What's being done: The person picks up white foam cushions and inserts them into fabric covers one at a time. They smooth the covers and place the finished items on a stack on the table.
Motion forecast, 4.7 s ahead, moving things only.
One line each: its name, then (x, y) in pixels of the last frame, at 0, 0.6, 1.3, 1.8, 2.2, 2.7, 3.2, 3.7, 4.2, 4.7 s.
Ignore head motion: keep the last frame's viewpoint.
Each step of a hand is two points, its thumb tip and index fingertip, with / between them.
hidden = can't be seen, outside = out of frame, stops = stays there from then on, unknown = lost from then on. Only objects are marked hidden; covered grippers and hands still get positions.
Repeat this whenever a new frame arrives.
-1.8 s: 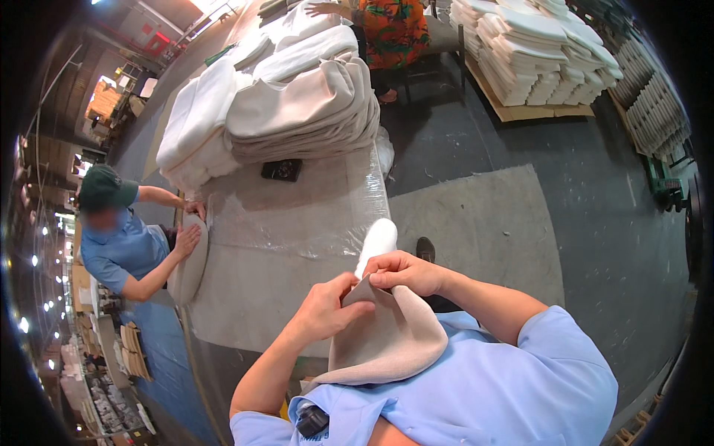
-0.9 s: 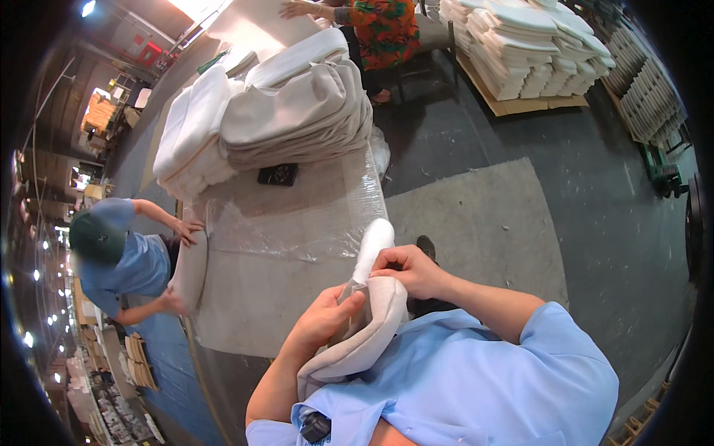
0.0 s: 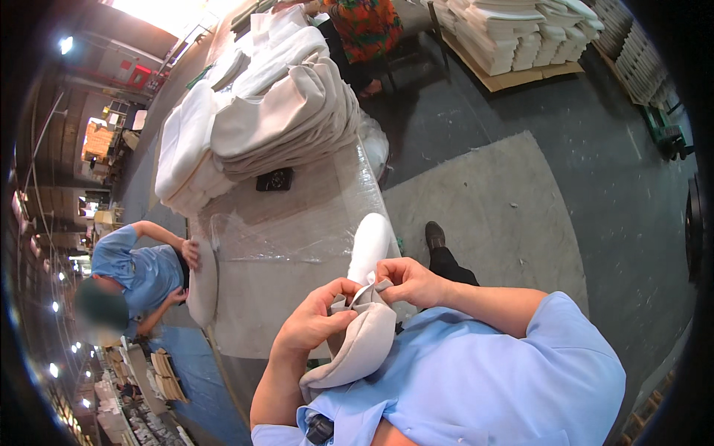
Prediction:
beige fabric cover: (359, 343) (352, 336) (340, 329) (340, 320) (337, 307) (338, 286) (356, 277) (385, 288) (395, 299) (388, 302)
white foam cushion: (368, 250) (368, 250) (368, 250) (371, 240) (369, 234) (374, 224) (382, 230) (390, 230) (396, 230) (395, 225)
left hand: (363, 309)/(366, 295) (374, 290)/(368, 282) (375, 278)/(365, 283) (355, 274)/(349, 268) (362, 257)/(358, 249) (369, 236)/(358, 240) (376, 230)/(377, 238) (395, 222)/(394, 236) (366, 280)/(361, 297) (355, 297)/(352, 305)
right hand: (378, 297)/(390, 289) (381, 285)/(384, 277) (374, 281)/(375, 283) (379, 272)/(382, 263) (372, 259)/(373, 250) (375, 236)/(374, 232) (386, 224)/(387, 235) (400, 235)/(393, 237) (415, 233)/(407, 233) (412, 216)/(407, 211)

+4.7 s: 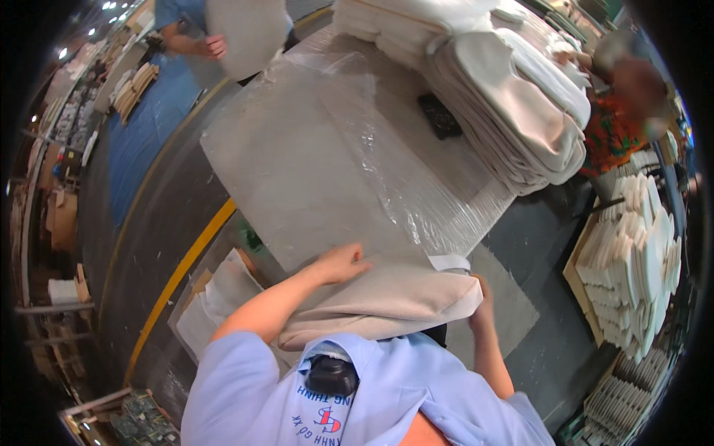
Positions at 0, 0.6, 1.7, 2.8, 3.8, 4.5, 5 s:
beige fabric cover: (379, 299) (340, 290) (373, 286) (394, 323) (387, 328) (386, 318) (388, 317)
white foam cushion: (448, 263) (451, 273) hidden (413, 271) (418, 279) stops
left hand: (367, 265)/(354, 264) (275, 268)/(280, 270) (373, 269)/(375, 270) (395, 292)/(397, 291) (404, 294)/(402, 292) (414, 291)/(401, 289) (405, 288)/(401, 282)
right hand: (468, 281)/(467, 271) (382, 298)/(356, 257) (365, 338)/(359, 313) (437, 299)/(437, 293) (434, 287)/(436, 289) (437, 279)/(438, 277) (433, 279)/(432, 267)

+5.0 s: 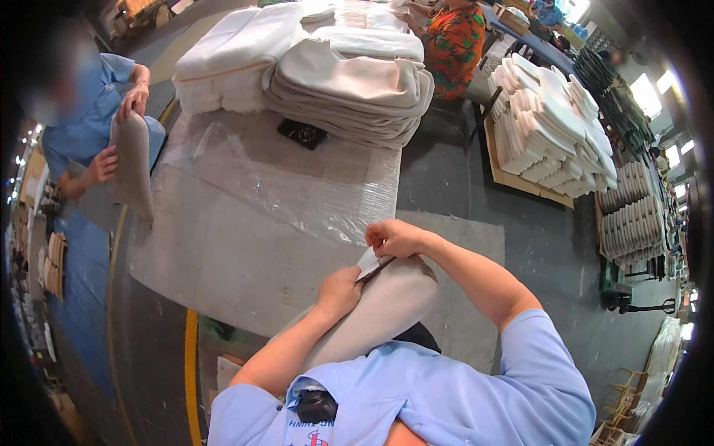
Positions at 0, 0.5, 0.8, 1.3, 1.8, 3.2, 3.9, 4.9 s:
beige fabric cover: (368, 312) (373, 303) (358, 302) (373, 298) (384, 308) (365, 297) (374, 295) (378, 325)
white foam cushion: (367, 261) (381, 249) (376, 245) (389, 242) (390, 247) (386, 252) (396, 245) (398, 280)
left hand: (363, 280)/(357, 279) (363, 275)/(359, 276) (359, 267)/(365, 269) (369, 264)/(376, 270) (377, 274)/(374, 273) (369, 248)/(368, 256) (370, 257)/(373, 254) (393, 284)/(386, 284)
right hand: (378, 257)/(371, 248) (408, 240)/(403, 238) (390, 266)/(383, 257) (377, 272)/(371, 261) (422, 247)/(397, 256) (393, 257)/(388, 258) (411, 240)/(412, 235) (407, 276)/(409, 282)

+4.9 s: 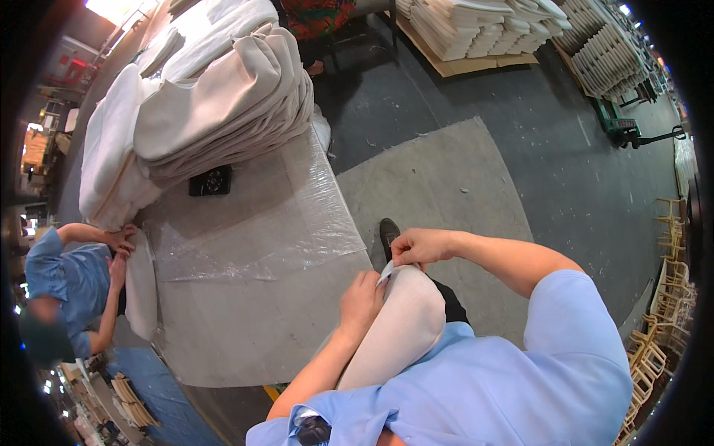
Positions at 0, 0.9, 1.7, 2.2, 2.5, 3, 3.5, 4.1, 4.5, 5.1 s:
beige fabric cover: (390, 329) (404, 331) (411, 331) (399, 332) (409, 316) (392, 320) (388, 323) (387, 326) (384, 322) (393, 322)
left hand: (385, 279)/(378, 281) (396, 272)/(387, 270) (400, 268)/(391, 272) (393, 282)/(394, 273) (409, 295)/(409, 280) (397, 276)/(404, 270) (384, 282)/(390, 277) (372, 279)/(369, 261) (379, 281)/(380, 263) (394, 273)/(401, 270)
right hand: (394, 263)/(400, 267) (405, 261)/(406, 265) (403, 269)/(409, 270) (395, 268)/(392, 274) (437, 239)/(413, 242) (436, 249)/(413, 243) (444, 249)/(415, 248) (412, 247)/(391, 260) (453, 240)/(426, 231) (444, 241)/(416, 232)

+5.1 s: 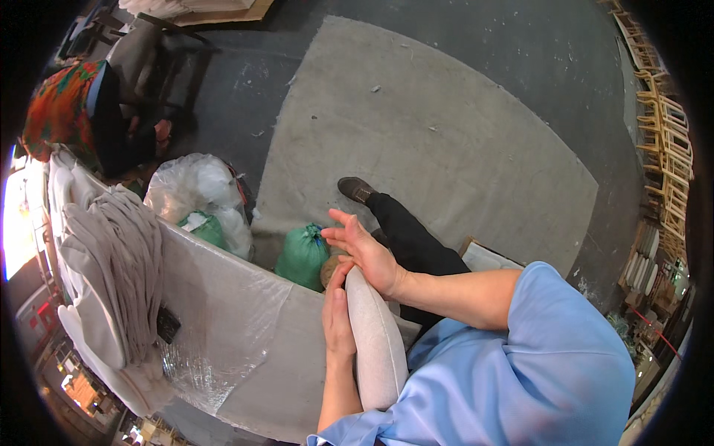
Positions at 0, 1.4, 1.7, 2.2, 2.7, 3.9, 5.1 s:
beige fabric cover: (375, 338) (375, 341) (378, 338) (389, 342) (373, 385) (261, 416) (359, 358)
white foam cushion: hidden hidden hidden hidden hidden outside (328, 287)
left hand: (335, 290)/(349, 266) (329, 299)/(337, 290) (337, 291)/(339, 280) (355, 308)/(343, 278) (354, 398)/(356, 383) (269, 440)/(259, 425) (314, 333)/(309, 321)
right hand: (354, 214)/(331, 213) (336, 267)/(335, 265) (341, 246)/(336, 249) (346, 229)/(345, 265) (377, 377)/(344, 362) outside (355, 312)/(361, 308)

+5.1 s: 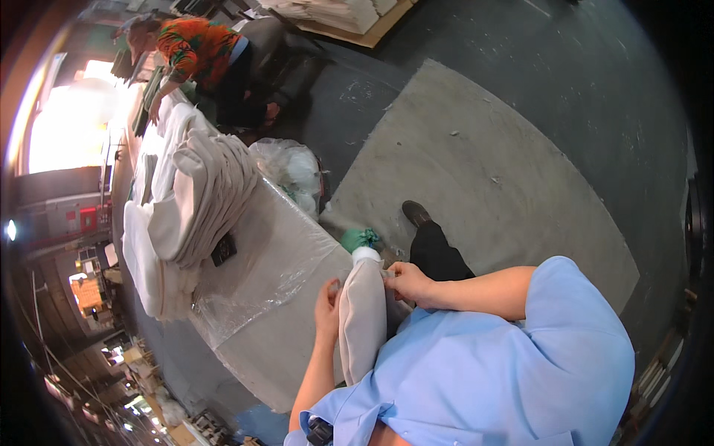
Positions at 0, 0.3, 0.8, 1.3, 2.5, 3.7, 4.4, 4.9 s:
beige fabric cover: (364, 321) (358, 318) (350, 322) (357, 315) (419, 301) (389, 299) (389, 310) (408, 304)
left hand: (340, 288)/(340, 279) (372, 237)/(368, 246) (381, 267)/(370, 263) (381, 248)/(379, 254) (410, 242)/(411, 249) (374, 264)/(390, 267) (371, 275)/(361, 269) (380, 279)/(375, 293)
right hand: (376, 281)/(382, 281) (380, 272)/(374, 280) (381, 261)/(375, 271) (383, 254)/(376, 262) (412, 250)/(407, 255) (400, 218)/(381, 232) (375, 251)/(385, 268) (384, 235)/(383, 260)

